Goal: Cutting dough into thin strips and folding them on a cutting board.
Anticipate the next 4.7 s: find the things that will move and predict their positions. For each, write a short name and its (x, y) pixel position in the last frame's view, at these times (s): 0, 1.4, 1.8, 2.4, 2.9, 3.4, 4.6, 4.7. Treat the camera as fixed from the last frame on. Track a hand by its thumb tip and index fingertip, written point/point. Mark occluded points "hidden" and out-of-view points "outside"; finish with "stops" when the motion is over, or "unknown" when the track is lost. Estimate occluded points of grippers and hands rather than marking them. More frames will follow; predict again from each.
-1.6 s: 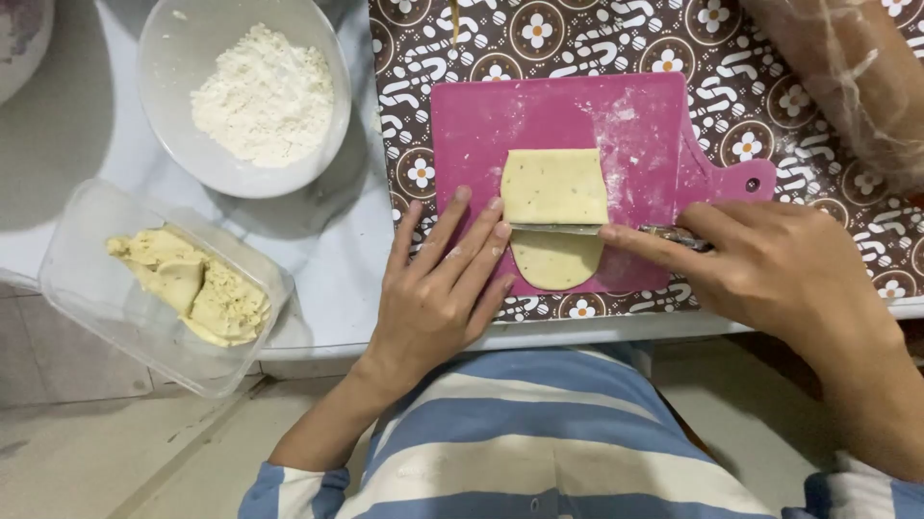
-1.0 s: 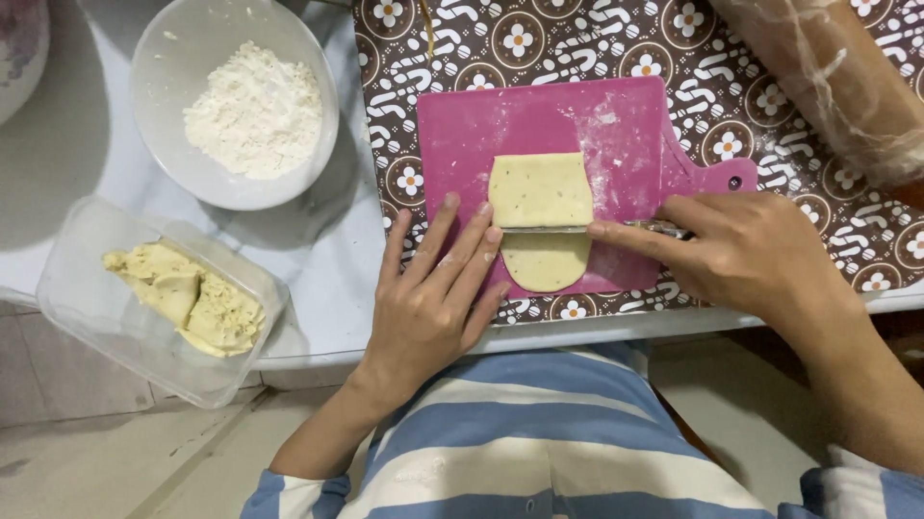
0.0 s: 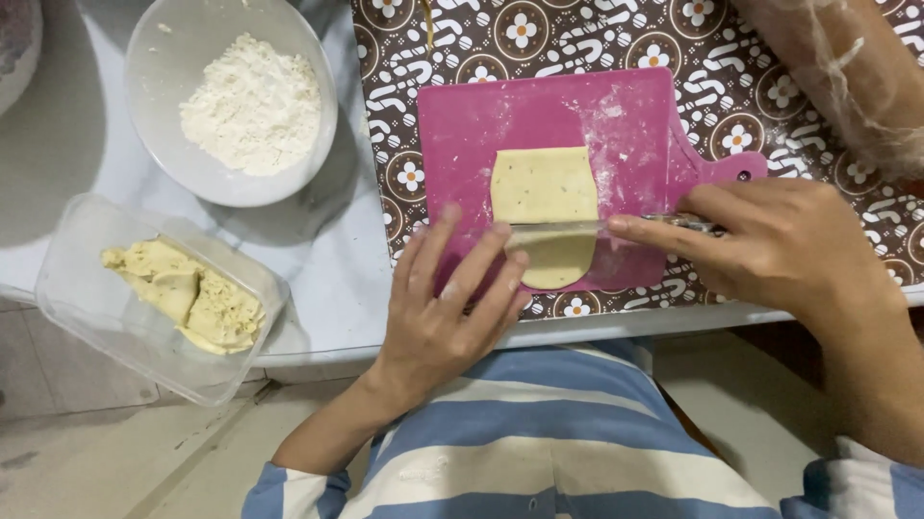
kitchen knife with wooden handle: (638, 225) (655, 78) (656, 76) (659, 83) (643, 55) (633, 209) stops
rounded dough end piece: (554, 261) (562, 238) (509, 250) (191, 295) (174, 279) stops
left hand: (535, 288)/(522, 258) (579, 262)/(579, 265) (499, 282)/(503, 269) (175, 303)/(160, 271) (519, 248)/(511, 173) (482, 246)/(467, 175) (509, 283)/(502, 224) (510, 284)/(500, 223)
right hand: (683, 220)/(620, 232) (694, 104)/(680, 47) (688, 104)/(681, 47) (692, 109)/(680, 53) (679, 85)/(662, 36) (701, 196)/(623, 209) (683, 216)/(608, 213) (687, 210)/(606, 211)

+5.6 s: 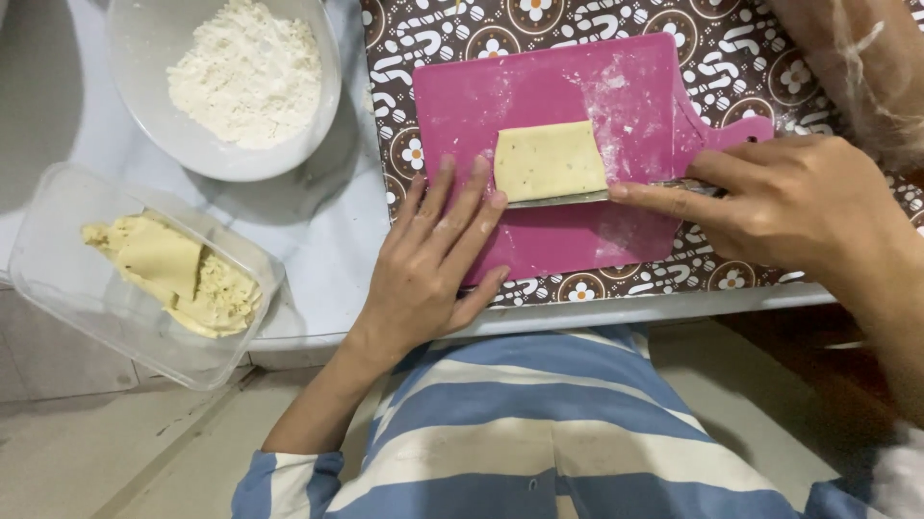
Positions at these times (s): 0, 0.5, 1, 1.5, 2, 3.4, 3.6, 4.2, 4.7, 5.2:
kitchen knife with wooden handle: (644, 189) (638, 210) (640, 212) (635, 206) (635, 203) (704, 129) (703, 113) (694, 67) (668, 28) (649, 147)
pink cutting board: (553, 159) (553, 159) (553, 159) (553, 159) (553, 159) (553, 159) (562, 160) (564, 152) (567, 141) (584, 170)
long thin dough strip: hidden (518, 214) (563, 230) (557, 229) (557, 229) (210, 276) (210, 280) (196, 284) stops
left hand: (511, 261)/(503, 194) (513, 261)/(448, 173) (510, 253)/(447, 169) (497, 253)/(492, 198) (490, 252)/(485, 202) (180, 280)/(204, 269) (189, 292)/(193, 287) (478, 235)/(469, 166) (498, 179)/(470, 97) (516, 202)/(485, 110)
right hand: (701, 198)/(617, 194) (694, 194)/(617, 212) (731, 195)/(628, 207) (709, 197)/(607, 205) (701, 203)/(605, 201) (703, 190)/(738, 91) (685, 180)/(714, 99) (663, 147)/(720, 45) (658, 116)/(677, 5) (702, 198)/(668, 129)

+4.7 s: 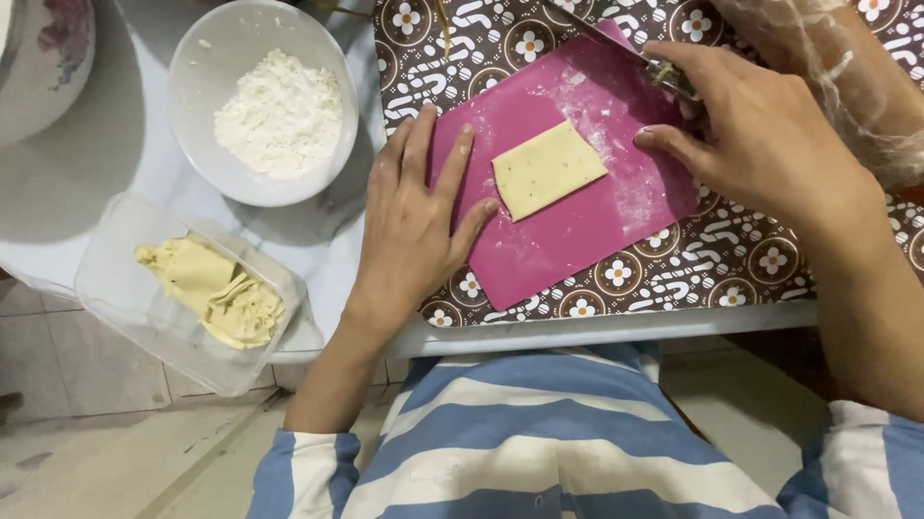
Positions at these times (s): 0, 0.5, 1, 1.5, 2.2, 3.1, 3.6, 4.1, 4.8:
kitchen knife with wooden handle: (645, 63) (635, 169) (635, 208) (627, 206) (632, 217) (630, 214) (634, 211) (687, 113) (684, 105)
pink cutting board: (563, 166) (576, 191) stops
tapered dough strip: hidden hidden hidden hidden (584, 174) (584, 174) (588, 172) (590, 165) (581, 139)
left hand: (495, 200)/(467, 127) (508, 220)/(478, 138) (557, 224)/(551, 136) (549, 226)/(546, 143) (552, 228)/(547, 140) (556, 236)/(546, 138) (560, 242)/(537, 131) (549, 202)/(540, 149) (546, 157)/(546, 141)
right hand: (642, 141)/(652, 43) (688, 215)/(650, 152) (699, 250)/(652, 205) (698, 252)/(644, 203) (693, 262)/(631, 204) (695, 269)/(624, 203) (709, 264)/(638, 199) (729, 162)/(715, 102) (724, 151)/(712, 93)

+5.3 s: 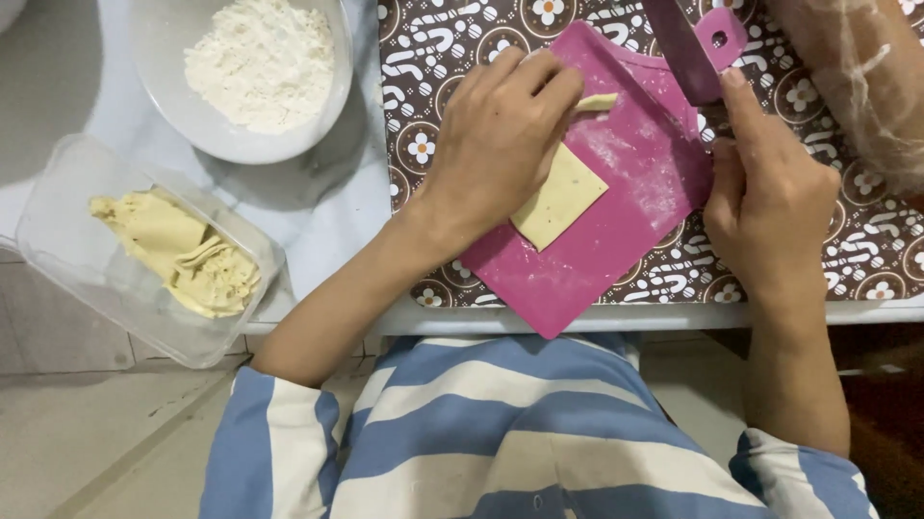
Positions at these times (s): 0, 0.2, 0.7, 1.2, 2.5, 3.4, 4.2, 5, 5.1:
kitchen knife with wooden handle: (702, 87) (706, 88) (709, 95) (708, 99) (604, 226) (592, 249) (587, 250) (587, 249) (594, 253)
tapered dough strip: (593, 104) (452, 152) (160, 252) (164, 242) hidden hidden hidden hidden hidden
left hand: (584, 110)/(568, 94) (499, 115)/(519, 91) (145, 262)/(158, 248) (150, 247)/(144, 229) (516, 221)/(514, 146) (509, 220)/(516, 162) stops
right hand: (738, 138)/(739, 76) (741, 142)/(742, 77) (744, 147)/(741, 81) (735, 147)/(740, 91) (642, 253)/(615, 218) (653, 285)/(593, 237) (645, 295)/(580, 235) (648, 298)/(582, 235) (651, 311)/(588, 240)

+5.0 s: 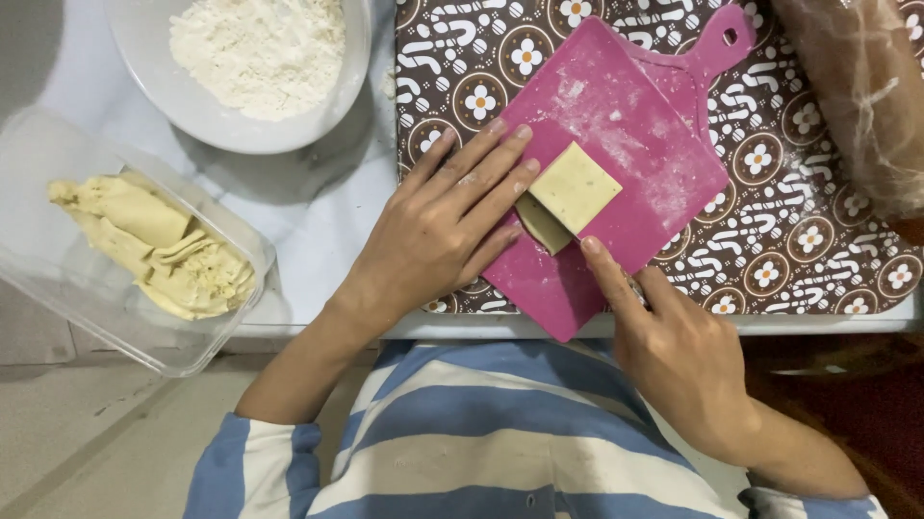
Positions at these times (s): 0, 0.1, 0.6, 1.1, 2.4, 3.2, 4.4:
kitchen knife with wooden handle: (596, 257) (601, 260) (598, 252) (597, 255) (602, 252) (695, 109) (649, 203)
short wide dough strip: (541, 225) (541, 225) (541, 225) (541, 225) (532, 237) (131, 224) (139, 242)
left hand: (525, 222)/(539, 161) (528, 226)/(541, 163) (538, 233)/(530, 142) (541, 242)/(526, 134) (546, 269)/(517, 179) (116, 231)/(113, 212) (587, 237)/(567, 171)
right hand: (653, 308)/(594, 243) (655, 321)/(599, 248) (647, 302)/(596, 239) (651, 302)/(595, 243) (635, 299)/(617, 240) (653, 192)/(720, 88) (675, 252)/(650, 195)

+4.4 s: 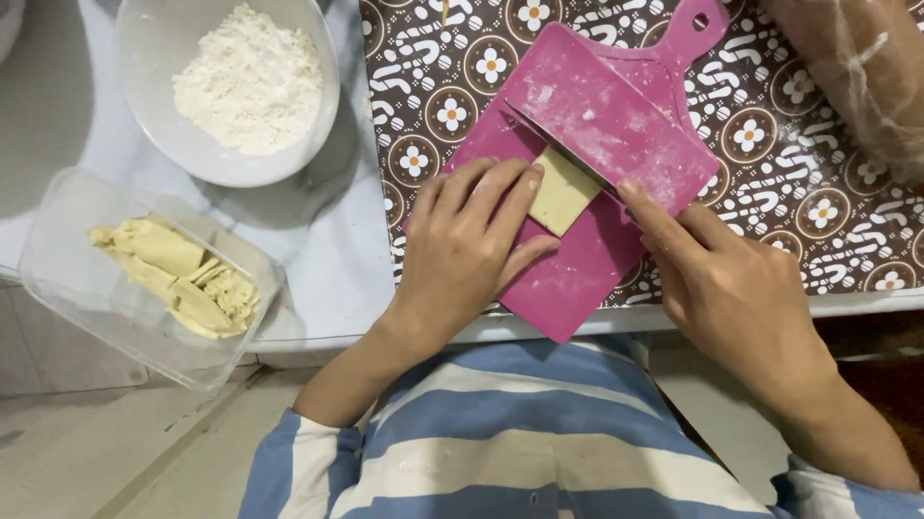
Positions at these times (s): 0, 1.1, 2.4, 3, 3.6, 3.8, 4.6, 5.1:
kitchen knife with wooden handle: (622, 195) (635, 84) (594, 99) stops
pink cutting board: (572, 177) (550, 187) (536, 194) stops
flat rectangular dough sheet: (560, 190) (560, 190) (535, 201) (538, 207) (531, 203) (531, 208) (529, 218) (529, 218)
left hand: (564, 235)/(534, 172) (503, 281)/(493, 227) (522, 216)/(529, 164) (528, 203)/(539, 136) (529, 237)/(537, 201) (510, 257)/(503, 217) (527, 274)/(541, 228) (517, 276)/(518, 264)
right hand: (664, 242)/(628, 186) (636, 134)/(648, 62) (569, 202)/(564, 152) (553, 214)/(570, 182) (543, 235)/(545, 204) (560, 276)/(562, 210) (402, 142)/(402, 129) (292, 40)/(316, 88)

